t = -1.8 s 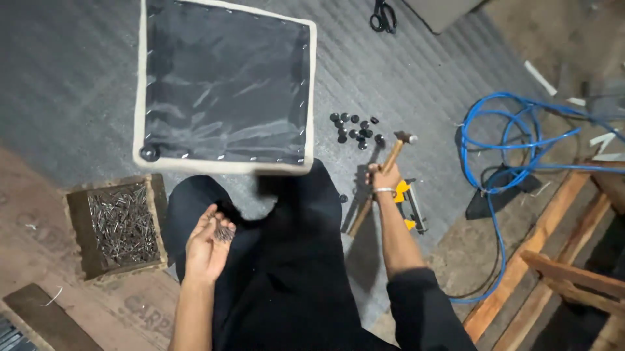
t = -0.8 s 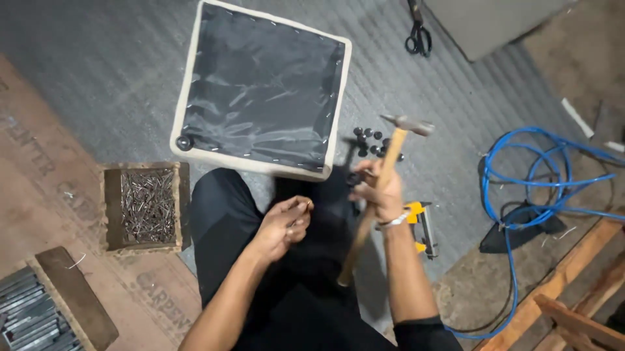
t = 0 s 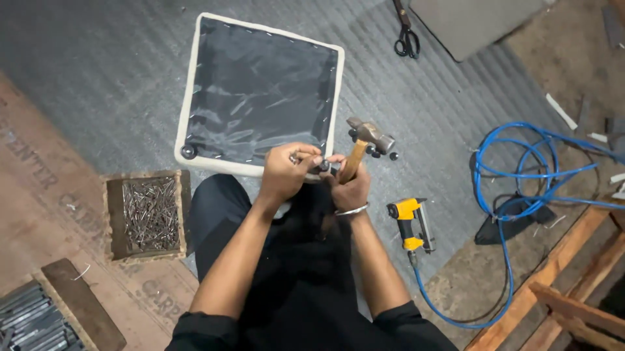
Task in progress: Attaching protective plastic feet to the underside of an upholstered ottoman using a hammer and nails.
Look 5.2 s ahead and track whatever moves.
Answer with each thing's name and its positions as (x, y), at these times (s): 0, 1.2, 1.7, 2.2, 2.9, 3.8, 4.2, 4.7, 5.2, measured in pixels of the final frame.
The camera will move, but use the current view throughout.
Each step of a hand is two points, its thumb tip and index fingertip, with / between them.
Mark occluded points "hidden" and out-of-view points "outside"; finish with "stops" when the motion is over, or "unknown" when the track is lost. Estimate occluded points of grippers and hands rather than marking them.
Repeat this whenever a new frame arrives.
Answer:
wooden-handled hammer: (352, 166) (346, 171) (357, 164) (403, 212) (368, 212) (390, 217) (443, 234) (387, 227) (373, 200)
handful of metal nails: (295, 159) (302, 165) (307, 175) hidden hidden (302, 157) (301, 145) (304, 147) (312, 148)
left hand: (318, 157)/(318, 152) (320, 164)/(320, 160) (313, 167)/(323, 166) (312, 173)/(324, 167) (319, 170)/(326, 170) (313, 153)/(320, 144) (306, 144)/(313, 136) stops
right hand: (322, 173)/(337, 171) (318, 176)/(329, 167) (334, 174)/(346, 167) (396, 233)/(395, 221) (376, 238)/(381, 226) (387, 247)/(391, 237) (394, 254)/(394, 250) (390, 247)/(391, 244) (380, 232)/(384, 232)

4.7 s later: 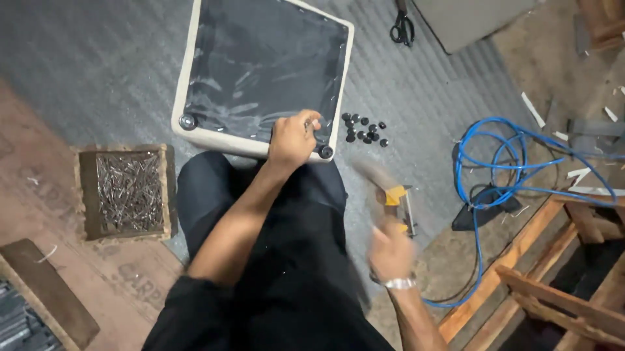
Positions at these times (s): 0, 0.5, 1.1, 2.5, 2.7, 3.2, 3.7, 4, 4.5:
wooden-handled hammer: (387, 210) (372, 183) (438, 267) (379, 189) (370, 179) (382, 196) (362, 181) (410, 215) (364, 177)
left hand: (311, 122)/(319, 114) (315, 123)/(322, 114) (307, 119)/(315, 110) (302, 114)/(311, 103) (303, 113)/(310, 102) (304, 113)/(310, 102) (307, 119)/(313, 106) (305, 119)/(311, 104) (302, 112)/(306, 108)
right hand: (389, 229)/(389, 226) (379, 215)/(381, 215) (391, 231)/(386, 232) (361, 193)/(366, 197) (358, 186)/(363, 183) (355, 183)/(355, 179) (374, 193)/(372, 196) (377, 194)/(375, 195) (365, 167)/(370, 173)

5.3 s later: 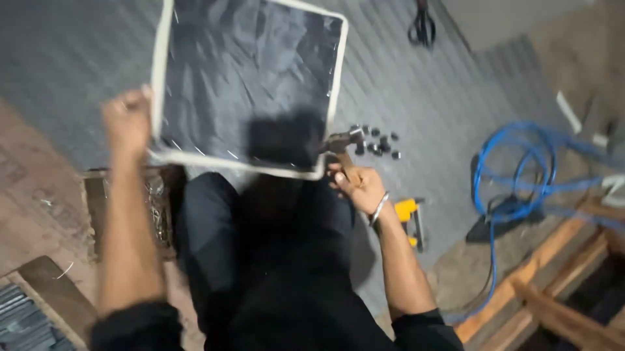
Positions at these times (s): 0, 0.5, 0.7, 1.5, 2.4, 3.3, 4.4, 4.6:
wooden-handled hammer: (350, 168) (354, 225) (362, 214) (353, 197) (318, 181) (320, 180) (386, 238) (388, 228)
round black plastic foot: hidden hidden hidden (329, 183) (297, 173) (297, 180) stops
handful of metal nails: (213, 208) (178, 224) (233, 239) (253, 236) (246, 196) (279, 183) hidden hidden
left hand: (149, 94)/(158, 107) (169, 199)/(175, 202) (220, 221)/(225, 210) (256, 200)/(259, 206) (272, 191)/(276, 186) (295, 175)/(297, 174) (288, 177)/(297, 176) (287, 180)/(297, 179)
right hand: (346, 167)/(344, 165) (352, 216)/(355, 211) (356, 203)/(363, 202) (328, 192)/(335, 176) (292, 182)/(303, 165) (291, 185)/(302, 167) (372, 258)/(369, 237) (374, 249)/(372, 236)

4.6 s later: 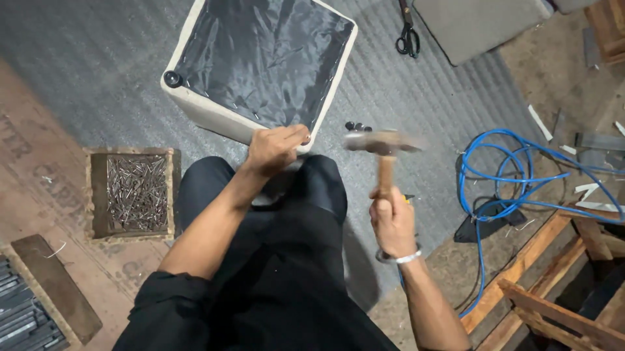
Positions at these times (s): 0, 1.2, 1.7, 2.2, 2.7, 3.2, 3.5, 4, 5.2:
wooden-handled hammer: (386, 180) (370, 179) (376, 169) (452, 249) (344, 170) (354, 167) (358, 170) (367, 174) (363, 52)
round black plastic foot: (173, 79) (173, 79) (173, 79) (173, 79) (173, 79) (173, 79) (173, 79) (173, 79) outside
round black plastic foot: (305, 139) (304, 136) (304, 136) (304, 136) (304, 136) (304, 136) (304, 136) (304, 136) (172, 49)
left hand: (295, 137)/(304, 135) (297, 132)/(296, 125) (280, 120)/(281, 115) (278, 119)/(279, 114) (278, 117)/(280, 112) (276, 122)/(282, 114) (274, 118)/(279, 113) (272, 118)/(278, 113) (294, 158)/(274, 167)
right hand: (373, 199)/(371, 191) (363, 197)/(372, 191) (374, 197)/(378, 197) (382, 208)/(380, 209) (356, 189)/(365, 191) (352, 186)/(356, 182) (349, 181)/(350, 178) (345, 170)/(349, 164) (354, 69)/(362, 71)

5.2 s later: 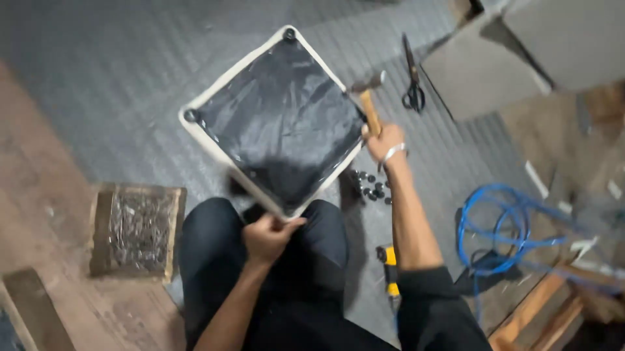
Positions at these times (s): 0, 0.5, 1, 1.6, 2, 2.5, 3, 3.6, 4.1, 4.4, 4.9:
wooden-handled hammer: (372, 115) (375, 206) (376, 212) (365, 202) (342, 196) (338, 191) (339, 190) (395, 207) (402, 243) (378, 241) (369, 234)
round black plastic foot: (191, 115) (207, 134) stops
round black plastic foot: hidden hidden hidden (343, 194) (325, 189) (322, 189) (323, 192) (324, 196) (329, 196) hidden hidden
handful of metal nails: hidden hidden (294, 247) (285, 257) (295, 222) (308, 178) (310, 189) hidden hidden hidden hidden
left hand: (299, 218)/(279, 224) (259, 197)/(256, 207) (289, 226)/(295, 224) (290, 227)/(297, 228) (297, 201)/(307, 200) (330, 177)/(329, 178) (324, 187)/(325, 185) (317, 191)/(327, 184) (317, 195)/(330, 192) stops
right hand: (363, 130)/(370, 131) (364, 196)/(369, 195) (367, 203)/(372, 203) (343, 205)/(348, 193) (324, 198)/(331, 187) (320, 196)/(330, 185) (320, 198)/(327, 185) (378, 220)/(385, 200) (389, 257)/(397, 247) (371, 259)/(379, 246) (372, 258)/(379, 245)

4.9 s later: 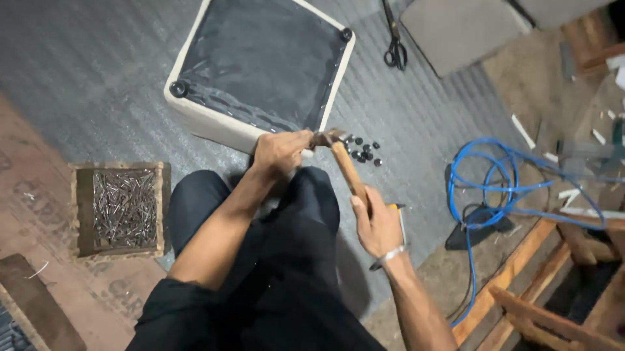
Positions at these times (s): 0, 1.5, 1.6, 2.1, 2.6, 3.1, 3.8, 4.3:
wooden-handled hammer: (352, 177) (485, 243) (365, 186) (337, 167) (327, 171) (363, 179) (368, 166) (344, 157)
left hand: (299, 141)/(310, 137) (284, 121)/(281, 115) (284, 121)/(281, 115) (282, 118)/(279, 113) (280, 117)/(280, 113) (281, 118)/(280, 115) (281, 118)/(277, 117) (280, 111)/(275, 112)
right hand: (356, 199)/(363, 188) (376, 205)/(380, 197) (354, 197)/(361, 190) (342, 194)/(351, 190) (332, 192)/(339, 182) (349, 186)/(358, 177) (352, 164)/(355, 163) (343, 164)/(351, 161)

